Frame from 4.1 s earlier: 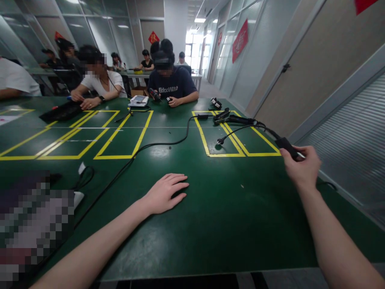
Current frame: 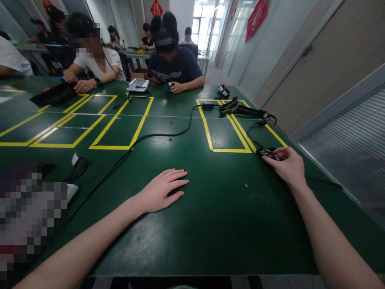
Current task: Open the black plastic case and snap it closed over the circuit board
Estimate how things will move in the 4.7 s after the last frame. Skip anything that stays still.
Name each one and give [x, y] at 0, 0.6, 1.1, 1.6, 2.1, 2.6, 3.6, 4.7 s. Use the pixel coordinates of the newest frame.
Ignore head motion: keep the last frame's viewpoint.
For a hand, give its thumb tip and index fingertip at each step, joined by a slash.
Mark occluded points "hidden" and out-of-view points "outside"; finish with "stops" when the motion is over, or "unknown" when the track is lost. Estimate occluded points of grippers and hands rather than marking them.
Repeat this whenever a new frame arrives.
black plastic case lid: hidden hidden hidden [174, 197] [185, 174] [184, 170] stops
black plastic case base: [262, 154] [264, 156] [254, 157] [187, 191] stops
circuit board with black power cord: [270, 154] [278, 155] [266, 157] [186, 204] [189, 193] [188, 193] [185, 182] [186, 175]
left hand: [182, 193]/[191, 184] [183, 193]/[190, 184] [184, 193]/[191, 184] [188, 208]/[187, 195] [186, 212]/[190, 183] [176, 194]/[179, 187] [175, 183]/[180, 172] [173, 176]/[171, 177]
right hand: [262, 155]/[271, 154] [272, 156]/[279, 152] [258, 158]/[262, 155] [186, 213]/[180, 203] [188, 200]/[185, 190] [190, 206]/[181, 183] [195, 185]/[187, 176] [210, 177]/[209, 180]

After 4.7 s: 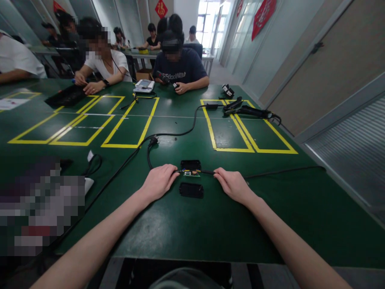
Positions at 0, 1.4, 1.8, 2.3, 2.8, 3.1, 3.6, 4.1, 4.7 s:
black plastic case lid: [191, 165] [191, 165] [191, 165] [191, 165] [191, 165] [191, 165] [192, 167] [196, 167] [195, 174]
circuit board with black power cord: [191, 173] [193, 179] stops
left hand: [179, 173]/[177, 174] [178, 173]/[176, 177] [181, 181]/[183, 179] [181, 179]/[186, 178] [181, 179]/[185, 179] [181, 184]/[185, 177] [191, 187]/[193, 171] [190, 189]/[196, 165] [192, 190]/[193, 169]
right hand: [214, 174]/[213, 178] [212, 174]/[211, 180] [206, 183]/[203, 184] [206, 183]/[204, 183] [205, 182]/[202, 183] [207, 184]/[201, 179] [196, 173]/[193, 173] [201, 171]/[193, 166] [200, 179]/[193, 175]

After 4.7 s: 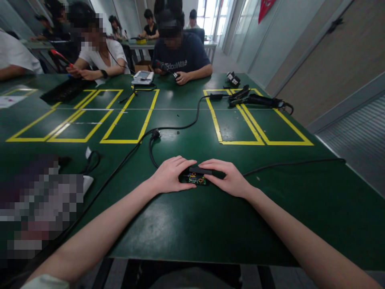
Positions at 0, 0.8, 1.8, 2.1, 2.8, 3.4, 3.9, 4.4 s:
black plastic case lid: [199, 170] [196, 174] [199, 170] [198, 171] [199, 170] [200, 169] [189, 167] [195, 167]
black plastic case base: [196, 184] [197, 181] [199, 175] [198, 176] [199, 174] [200, 174] [193, 173] [195, 173]
circuit board with black power cord: [197, 179] [196, 178] [199, 173] [198, 174] [199, 172] [200, 172] [191, 171] [195, 171]
left hand: [196, 186]/[196, 164] [197, 182]/[194, 170] [197, 175]/[195, 166] [197, 176]/[196, 164] [197, 175]/[202, 161] [197, 176]/[203, 161] [196, 171]/[195, 169] [199, 175]/[193, 166]
right hand: [204, 175]/[197, 170] [200, 184]/[195, 172] [197, 177]/[198, 168] [199, 176]/[197, 168] stops

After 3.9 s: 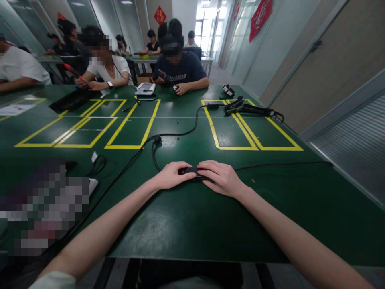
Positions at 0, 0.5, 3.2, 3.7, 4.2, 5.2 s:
black plastic case lid: [189, 170] [195, 171] [289, 146] [286, 148] hidden hidden
black plastic case base: [192, 177] [195, 176] [281, 156] [280, 156] [279, 154] [229, 180]
circuit board with black power cord: [191, 173] [195, 173] [282, 152] [281, 152] [281, 150] [231, 174]
right hand: [202, 178]/[196, 175] [199, 177]/[195, 170] [293, 149]/[293, 145] [295, 150]/[293, 146] [289, 149]/[294, 143] unknown

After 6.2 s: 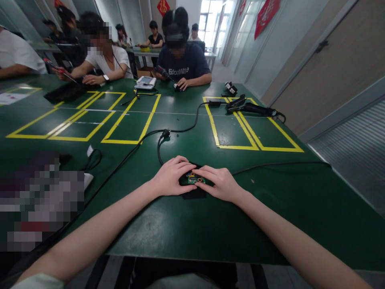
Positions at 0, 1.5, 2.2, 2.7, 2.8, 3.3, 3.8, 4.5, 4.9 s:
black plastic case lid: [196, 167] [195, 162] [195, 163] [195, 163] [195, 163] [195, 162] [194, 161] [192, 160] [191, 159]
black plastic case base: [194, 194] [195, 189] [194, 189] [194, 189] [194, 189] [194, 189] [194, 187] [192, 185] [192, 183]
left hand: [196, 188]/[198, 168] [196, 184]/[193, 167] [195, 181]/[193, 170] [195, 181]/[192, 176] [194, 180]/[192, 176] [195, 180]/[188, 174] [193, 186]/[185, 171] [192, 179]/[184, 167] [175, 174]/[180, 166]
right hand: [196, 183]/[190, 174] [200, 178]/[199, 171] [197, 180]/[193, 175] [205, 177]/[199, 171] [209, 177]/[205, 174] [206, 173]/[203, 174] [201, 180]/[204, 174] [200, 178]/[203, 176] [204, 174]/[201, 173]

